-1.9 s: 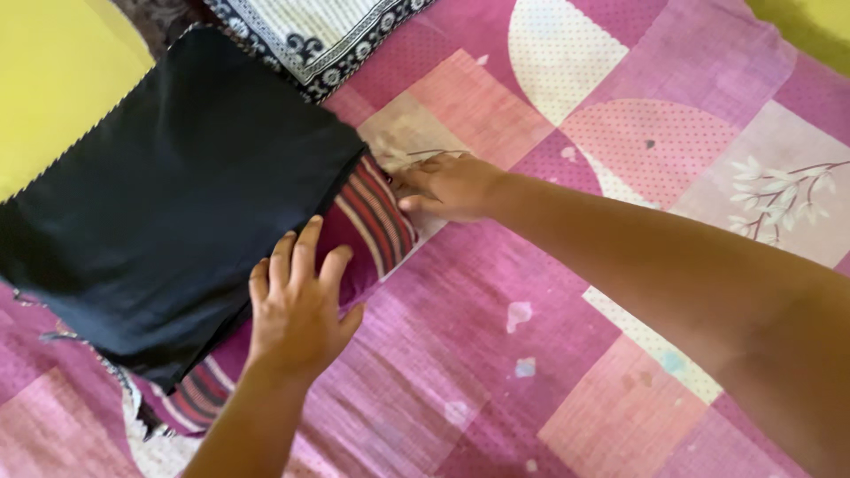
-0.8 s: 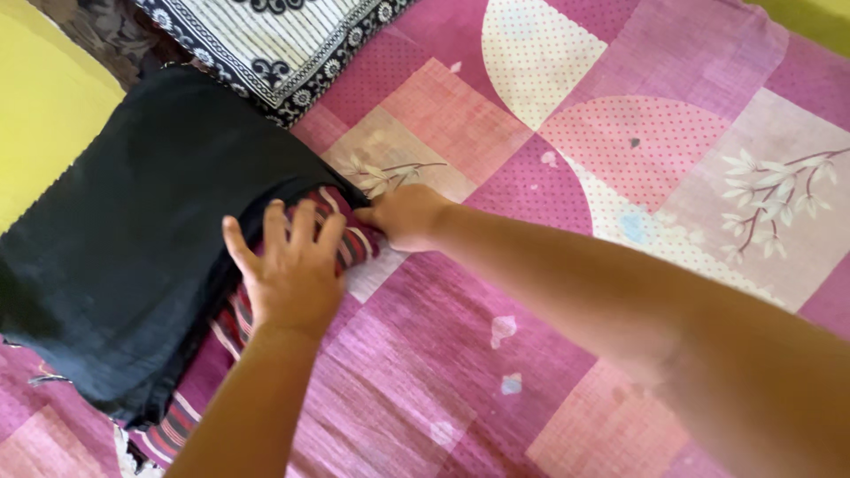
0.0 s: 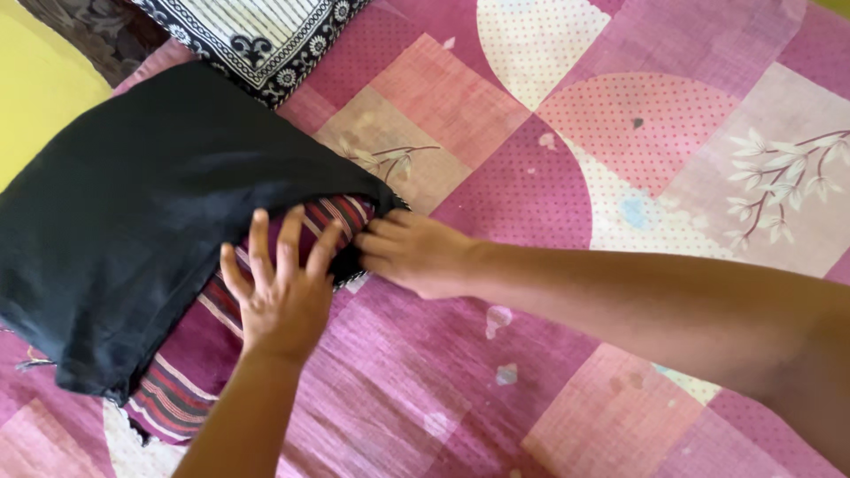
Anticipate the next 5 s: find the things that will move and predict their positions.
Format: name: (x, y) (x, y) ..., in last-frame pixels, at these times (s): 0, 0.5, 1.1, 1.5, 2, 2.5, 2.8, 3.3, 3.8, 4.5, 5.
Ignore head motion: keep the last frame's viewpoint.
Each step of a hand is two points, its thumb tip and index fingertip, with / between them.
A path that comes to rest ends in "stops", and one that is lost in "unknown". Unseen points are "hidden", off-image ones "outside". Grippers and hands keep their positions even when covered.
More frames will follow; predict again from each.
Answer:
black and white patterned cushion cover: (173, 226) (175, 222) (166, 244) (169, 260) (179, 253) (142, 292) (136, 295) (155, 278) (163, 283) (166, 279) (169, 274)
maroon striped cushion insert: (232, 312) (231, 309) (213, 302) (238, 333) (259, 314) (256, 304) (264, 286) (256, 289) (275, 299) (275, 299) (291, 314)
left hand: (322, 266)/(333, 224) (273, 307)/(313, 259) (259, 300)/(293, 252) (296, 339)/(324, 297) (290, 421)/(283, 421) (198, 457)/(194, 447) (236, 457)/(219, 463) (229, 453)/(220, 464) (174, 412)/(150, 419) (191, 383)/(186, 370) (211, 385)/(190, 367)
right hand: (395, 275)/(363, 259) (350, 276)/(338, 267) (351, 342)/(362, 320) (369, 348)/(362, 292) (331, 343)/(351, 325) (191, 419)/(138, 411) (221, 354)/(175, 364) (253, 418)/(196, 398) (400, 313)/(378, 285) (413, 322)/(385, 299) (363, 296)/(368, 280)

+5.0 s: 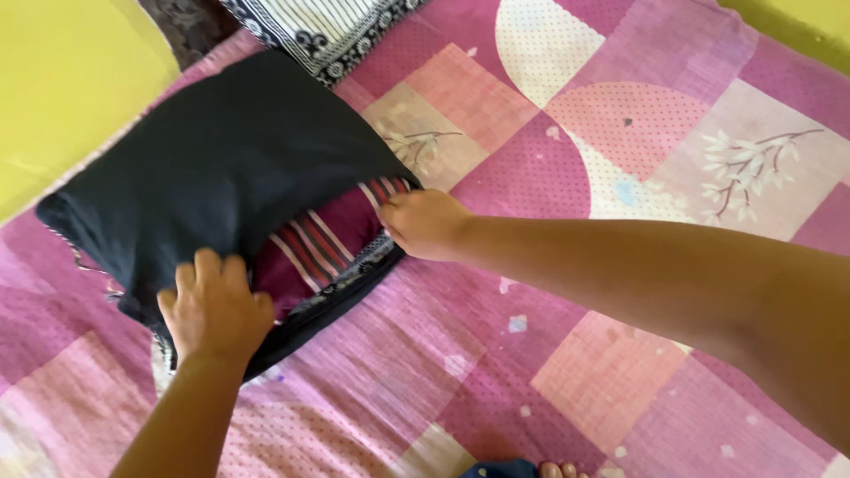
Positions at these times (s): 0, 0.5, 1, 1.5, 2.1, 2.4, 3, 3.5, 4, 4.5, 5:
black and white patterned cushion cover: (232, 193) (215, 191) (227, 193) (232, 194) (234, 196) (242, 187) (240, 199) (234, 206) (224, 207) (212, 205) (204, 215)
maroon striped cushion insert: (325, 239) (259, 301) (259, 301) (259, 301) (259, 301) (259, 301) (293, 265) (314, 251) (302, 241) stops
left hand: (254, 295)/(238, 277) (312, 188)/(311, 175) (366, 244)/(360, 221) (375, 225)/(361, 191) (374, 209)/(357, 183) (331, 221)/(305, 207) (203, 299)/(196, 284) (235, 313)/(238, 304) (242, 323)/(243, 310) (275, 347)/(264, 326) (264, 336)/(251, 314)
right hand: (385, 231)/(389, 221) (378, 214)/(357, 177) (391, 195)/(393, 172) (401, 242)/(411, 222) (409, 268)/(411, 252) (422, 258)/(417, 249) (293, 305)/(309, 307) (265, 290)/(260, 304) (327, 338)/(305, 306) (315, 302)/(310, 292) (398, 237)/(410, 215)

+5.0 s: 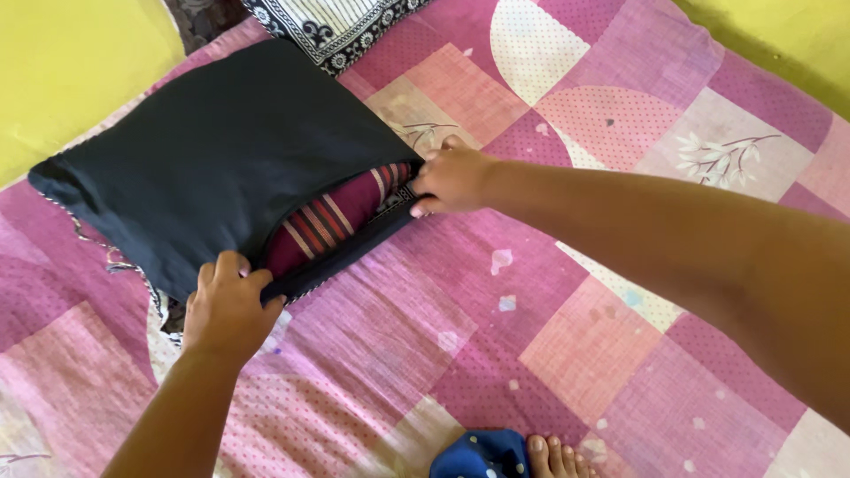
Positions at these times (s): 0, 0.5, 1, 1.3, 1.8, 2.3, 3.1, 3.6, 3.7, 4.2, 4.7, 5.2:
black and white patterned cushion cover: (232, 179) (232, 158) (247, 161) (248, 164) (218, 173) (243, 179) (234, 181) (252, 175) (257, 172) (233, 83) (402, 156) (422, 176)
left hand: (283, 302)/(270, 282) (343, 207)/(313, 177) (356, 205)/(351, 208) (366, 216)/(352, 222) (329, 211)/(314, 202) (240, 249)/(233, 253) (226, 264)/(147, 271) (208, 248)/(219, 259) (207, 238)/(220, 236) (152, 102)/(185, 111) (278, 146)/(227, 144) (374, 206)/(329, 164)
right hand: (415, 214)/(427, 196) (391, 222)/(409, 195) (403, 232)/(417, 216) (396, 225)/(395, 205) (355, 156)/(356, 152) (370, 146)/(382, 138) (370, 140)/(388, 117) (373, 216)/(358, 145) (348, 254)/(309, 173) (290, 91)/(307, 76) (473, 10)/(449, 46) (494, 87)/(483, 114)

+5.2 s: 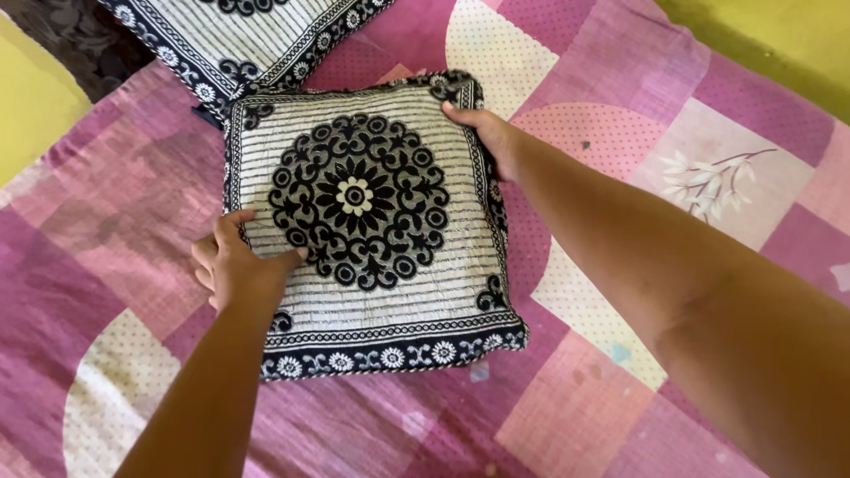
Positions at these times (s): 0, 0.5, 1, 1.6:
black and white patterned cushion cover: (361, 219) (363, 220) (297, 205) (65, 175)
left hand: (303, 262)/(245, 215) (307, 258)/(208, 230) (234, 275)/(199, 255) (83, 275)/(11, 275)
right hand: (439, 108)/(433, 136) (446, 111)/(489, 120) (371, 173)/(373, 120) (198, 252)/(213, 131)

